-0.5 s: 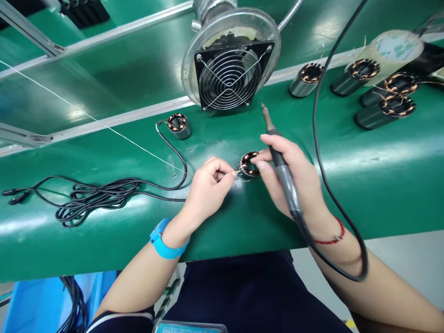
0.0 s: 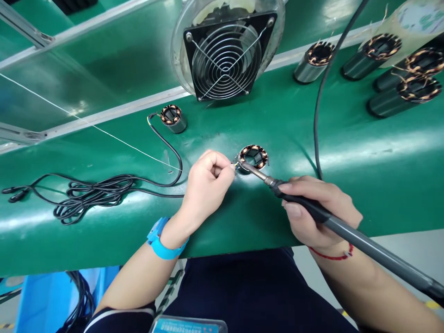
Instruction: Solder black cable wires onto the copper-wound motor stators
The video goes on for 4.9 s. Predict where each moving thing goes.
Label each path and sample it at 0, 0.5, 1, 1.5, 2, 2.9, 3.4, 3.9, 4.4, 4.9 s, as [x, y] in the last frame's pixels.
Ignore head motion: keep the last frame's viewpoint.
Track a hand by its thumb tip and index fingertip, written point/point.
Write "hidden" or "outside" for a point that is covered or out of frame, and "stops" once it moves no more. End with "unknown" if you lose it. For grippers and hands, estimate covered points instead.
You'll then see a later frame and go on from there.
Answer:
soldering iron: [326, 218] [326, 220] [309, 186] [275, 177] [270, 181] [313, 210] [324, 246] [321, 248] [321, 204] [290, 187]
bundled black cable: [96, 198] [99, 196] [95, 197] [87, 197] [78, 202] [90, 200] [98, 198] [97, 198] [92, 200] [87, 200]
thin silver solder wire: [108, 133] [108, 133] [108, 133] [108, 133] [103, 93] [114, 111] [120, 117] [121, 118] [114, 116] [104, 107]
left hand: [230, 167]/[228, 175] [229, 168]/[228, 175] [230, 166]/[229, 173] [231, 167]/[231, 173] [230, 172]/[239, 173] [228, 175]/[234, 179] [225, 174]/[232, 178] [226, 173]/[232, 179] [226, 173]/[234, 178] [234, 172]/[240, 176]
right hand: [283, 202]/[278, 187] [283, 203]/[279, 185] [263, 167]/[257, 136] [249, 168]/[248, 139] [243, 170]/[236, 145] [272, 188]/[278, 161] [280, 219]/[279, 207] [274, 219]/[274, 206] [276, 185]/[280, 152] [260, 174]/[249, 150]

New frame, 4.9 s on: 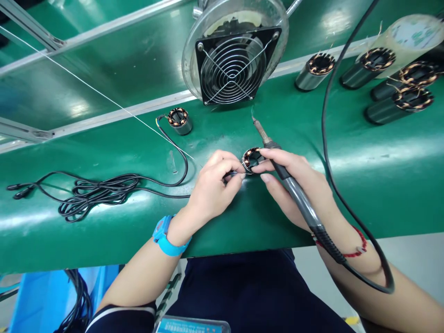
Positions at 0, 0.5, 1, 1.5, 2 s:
soldering iron: [293, 187] [273, 171] [281, 177] [276, 184] [312, 170]
copper-wound motor stator: [253, 161] [248, 165] [252, 178] [253, 179] [201, 148]
bundled black cable: [99, 196] [93, 198] [97, 195] [96, 195] [84, 198]
thin silver solder wire: [121, 108] [100, 121] [100, 121] [100, 121] outside
left hand: [239, 173]/[244, 177] [235, 167]/[230, 174] [247, 175]/[238, 176] [250, 183]/[239, 190] [179, 127]/[180, 128]
right hand: [264, 175]/[255, 152] [260, 164]/[239, 143] [260, 169]/[249, 145] [249, 170]/[243, 155] [280, 159]/[283, 131]

